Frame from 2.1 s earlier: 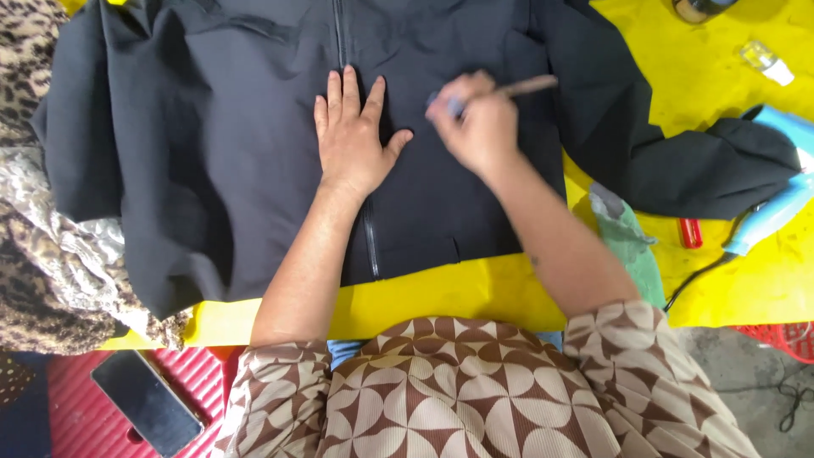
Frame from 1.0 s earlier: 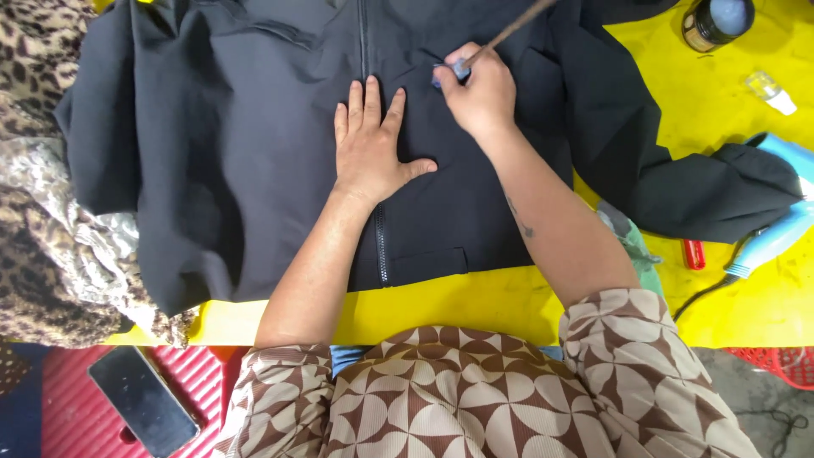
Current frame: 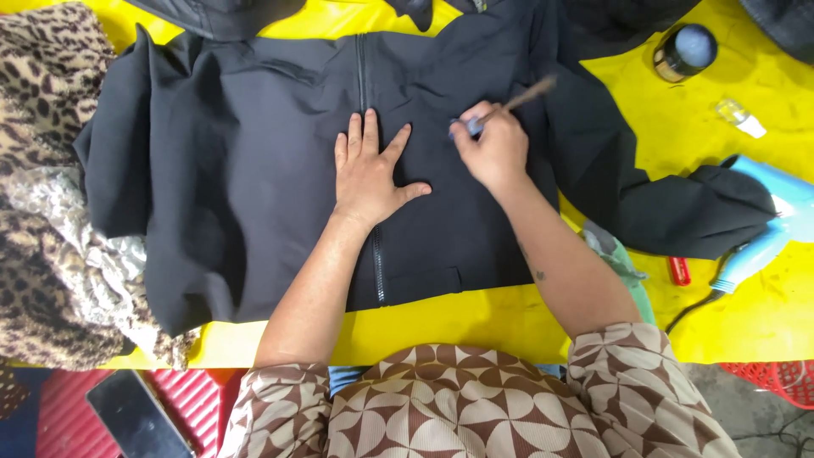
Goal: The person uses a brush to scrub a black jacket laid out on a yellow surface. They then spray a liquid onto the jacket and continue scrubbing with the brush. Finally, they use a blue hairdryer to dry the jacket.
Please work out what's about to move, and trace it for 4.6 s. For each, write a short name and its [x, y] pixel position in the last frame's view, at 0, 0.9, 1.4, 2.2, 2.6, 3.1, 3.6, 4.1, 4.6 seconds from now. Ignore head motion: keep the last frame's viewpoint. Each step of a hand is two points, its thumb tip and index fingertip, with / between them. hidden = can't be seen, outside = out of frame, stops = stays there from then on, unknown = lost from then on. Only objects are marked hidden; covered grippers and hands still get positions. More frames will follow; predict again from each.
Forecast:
long wooden-handled brush: [501, 109] [506, 158] [495, 171] [517, 168] [527, 159] [538, 148] [534, 159] [501, 178] [440, 200]
left hand: [433, 191]/[404, 126] [415, 169]/[410, 132] [416, 170]/[409, 132] [420, 172]/[412, 133] [420, 170]/[411, 131] [421, 171]/[413, 132] [420, 170]/[412, 131] [406, 167]/[408, 130] [383, 151]/[384, 125]
right hand: [454, 126]/[467, 120] [451, 163]/[462, 156] [442, 175]/[453, 166] [457, 158]/[465, 153] [476, 165]/[486, 156] [482, 153]/[494, 145] [474, 168]/[485, 158] [437, 194]/[444, 185] [408, 235]/[411, 227]

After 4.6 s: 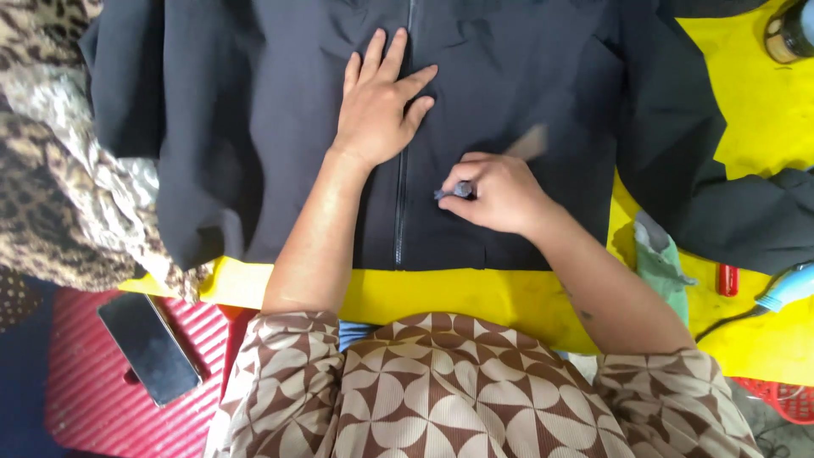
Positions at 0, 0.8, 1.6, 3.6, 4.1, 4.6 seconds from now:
long wooden-handled brush: [490, 168] [489, 127] [674, 77] [615, 121] stops
blue hairdryer: [791, 285] [791, 285] [791, 285] hidden [594, 163] [584, 164]
left hand: [429, 99]/[435, 67] [413, 89]/[422, 64] [418, 91]/[425, 66] [463, 130]/[453, 90] [488, 170]/[487, 115] [499, 209]/[498, 141]
right hand: [443, 201]/[448, 192] [417, 133]/[426, 122] [578, 115]/[594, 118] unknown

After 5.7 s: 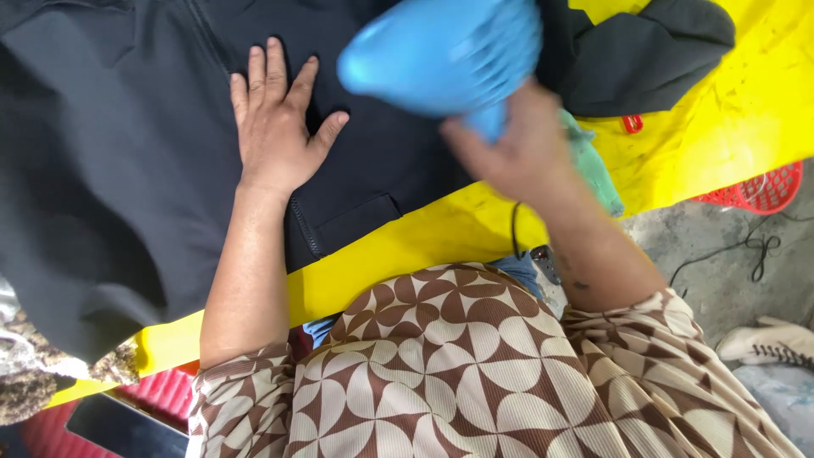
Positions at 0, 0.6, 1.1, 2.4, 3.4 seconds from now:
blue hairdryer: [448, 61] [555, 34] [512, 18] [388, 110] [452, 123]
left hand: [341, 114]/[311, 57] [360, 125]/[324, 64] [354, 133]/[310, 66] [410, 184]/[394, 139] [402, 175]/[380, 106]
right hand: [450, 127]/[469, 100] [530, 106]/[546, 84] [493, 100]/[509, 85] [415, 161]/[417, 140] [465, 170]/[479, 164]

